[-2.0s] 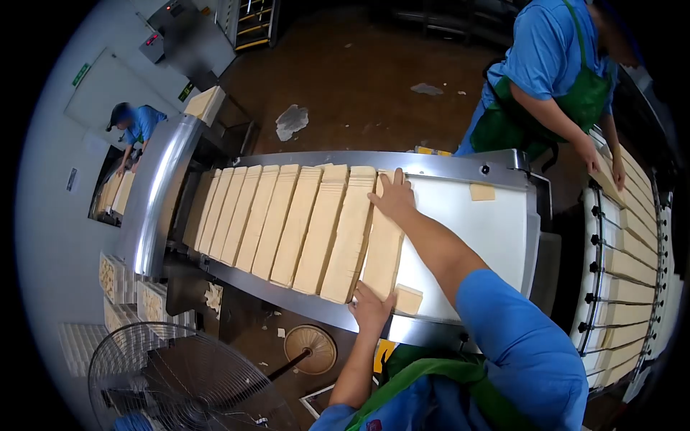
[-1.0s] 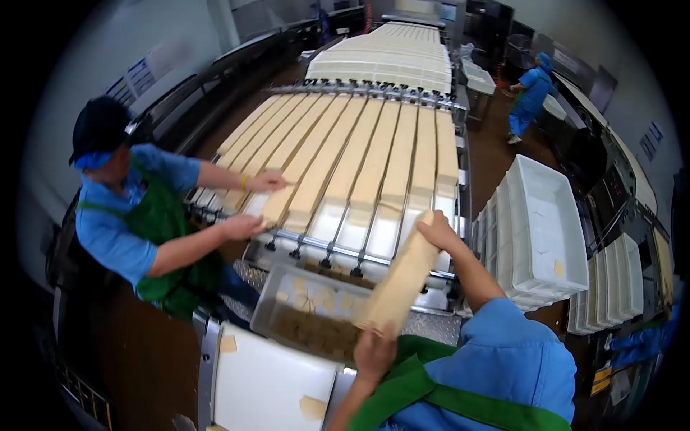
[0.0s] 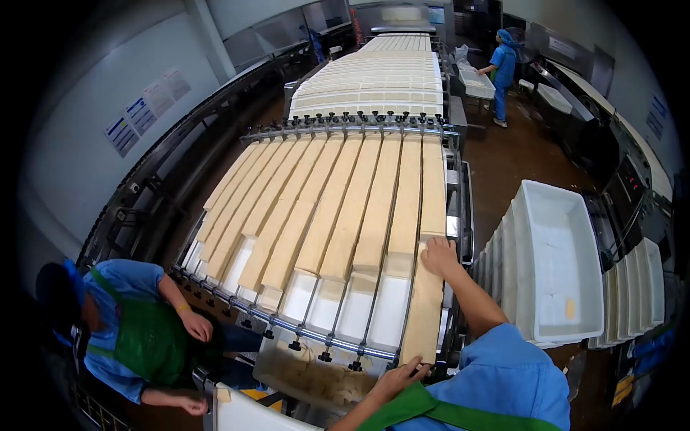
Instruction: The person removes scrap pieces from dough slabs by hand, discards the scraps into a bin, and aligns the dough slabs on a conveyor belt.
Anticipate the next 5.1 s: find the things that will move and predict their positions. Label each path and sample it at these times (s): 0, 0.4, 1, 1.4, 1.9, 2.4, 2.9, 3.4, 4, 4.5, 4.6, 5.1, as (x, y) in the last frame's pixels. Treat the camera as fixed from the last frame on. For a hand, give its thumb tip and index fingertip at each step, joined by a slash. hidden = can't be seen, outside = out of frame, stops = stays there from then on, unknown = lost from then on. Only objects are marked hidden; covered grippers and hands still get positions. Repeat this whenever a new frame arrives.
long stack of dough sheets: (425, 305) (424, 302) (392, 319) stops
long stack of dough sheets: outside outside outside outside outside outside outside outside (358, 354) (385, 323) (387, 318) (379, 293)
left hand: (413, 379)/(429, 364) (415, 358)/(416, 353) (319, 410)/(292, 408) outside outside outside outside outside (343, 407)/(317, 389) (381, 387)/(364, 365) (383, 381)/(367, 359) (354, 368)/(345, 345)
right hand: (424, 254)/(430, 245) (416, 256)/(430, 236) (327, 349)/(318, 331) (290, 427)/(285, 428) outside outside outside (232, 420)/(231, 397) (370, 300)/(391, 286) (389, 264)/(399, 258) (391, 261)/(399, 251) (367, 350)/(359, 344)

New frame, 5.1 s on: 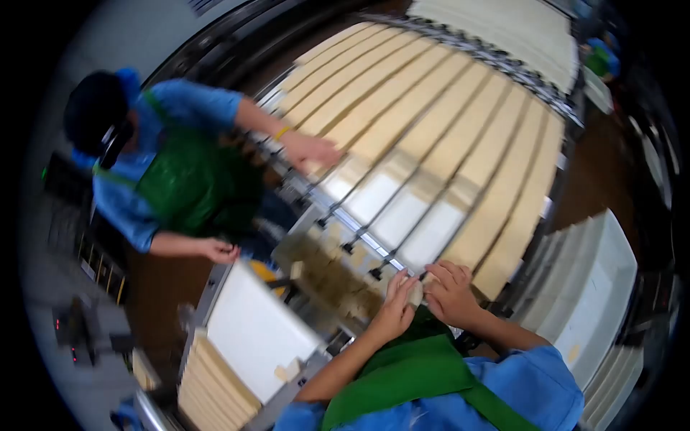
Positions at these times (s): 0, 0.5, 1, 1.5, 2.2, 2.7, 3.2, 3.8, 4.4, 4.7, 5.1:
long stack of dough sheets: (226, 382) (226, 382) (226, 382) (226, 382) (234, 362) (239, 363) (259, 329) (376, 281) (421, 249) (427, 239) (430, 235)
small dough scrap: (286, 372) (286, 370) (312, 322) hidden hidden hidden hidden hidden hidden hidden hidden
left hand: (407, 304)/(413, 276) (299, 342)/(277, 344) (314, 326)/(296, 325) (249, 394)/(238, 395) (251, 399)/(239, 406) (255, 397)/(240, 403) (264, 385)/(243, 373) (327, 341)/(303, 318) (392, 317)/(377, 285) (405, 299)/(391, 267) (409, 294)/(397, 263)
right hand: (432, 291)/(429, 282) (437, 282)/(433, 279) (383, 303)/(376, 299) (322, 348)/(317, 348) (231, 369)/(224, 360) (197, 364)/(192, 348) (225, 321)/(226, 295) (399, 237)/(432, 225) (450, 189)/(465, 185) (458, 184)/(468, 181) (462, 185)/(473, 174)

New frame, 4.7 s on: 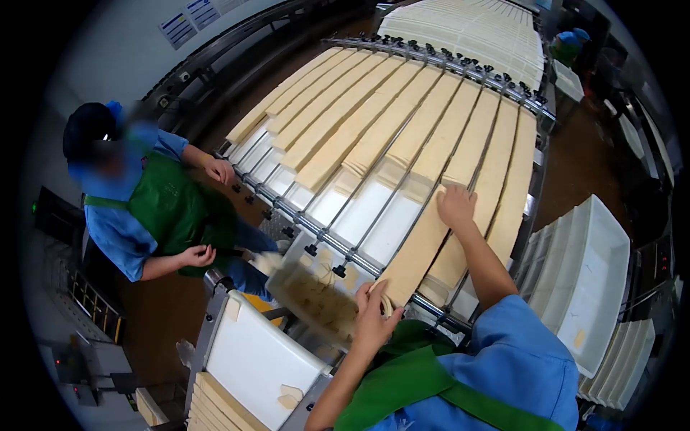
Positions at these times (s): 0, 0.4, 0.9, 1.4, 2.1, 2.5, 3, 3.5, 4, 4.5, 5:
long stack of dough sheets: (416, 251) (418, 247) (425, 235) (435, 217) stops
long stack of dough sheets: (232, 412) (232, 412) (232, 412) (232, 412) (232, 412) (232, 412) (232, 412) (244, 392) (246, 391) (266, 353) (329, 293)
small dough scrap: hidden hidden hidden hidden (264, 428) (264, 428) (269, 396) (274, 386) hidden hidden hidden
left hand: (402, 310)/(384, 281) (404, 305)/(389, 277) (403, 290)/(401, 263) (337, 337)/(327, 324) (343, 349)/(342, 343) (306, 379)/(299, 373) (282, 389)/(272, 394) (267, 426)/outside (267, 420)/(251, 428) (284, 406)/(259, 402) (302, 351)/(271, 332)
right hand: (439, 195)/(449, 191) (444, 196)/(452, 183) (421, 231)/(421, 208) (396, 276)/(387, 275) (400, 271)/(395, 266) (398, 278)/(388, 270) (333, 356)/(321, 353) (249, 378)/(237, 367) (205, 391)/(198, 375) (234, 348)/(233, 323) (349, 246)/(377, 231)

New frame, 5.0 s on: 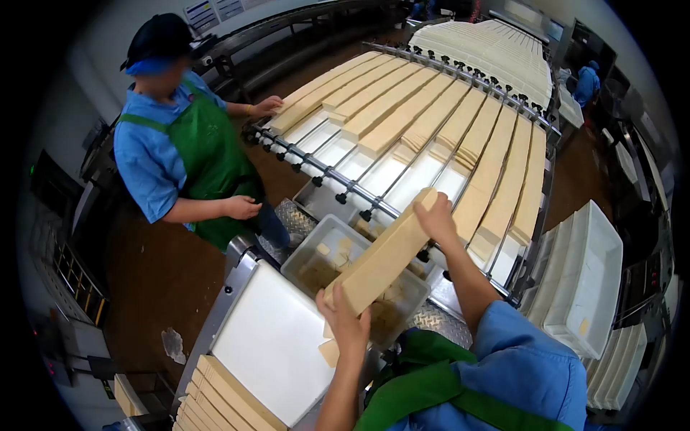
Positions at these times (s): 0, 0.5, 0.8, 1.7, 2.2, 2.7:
long stack of dough sheets: (383, 256) (429, 213) (435, 204) (456, 171) stops
left hand: (364, 308)/(336, 285) (424, 254)/(403, 226) (433, 241)/(414, 216) (383, 318)/(378, 308) (386, 324)/(382, 317) (313, 381)/(300, 380)
right hand: (415, 205)/(435, 197) (452, 166)/(460, 166) (459, 165)/(463, 160) (423, 224)/(419, 219) (421, 218)/(418, 214) (405, 281)/(397, 283)

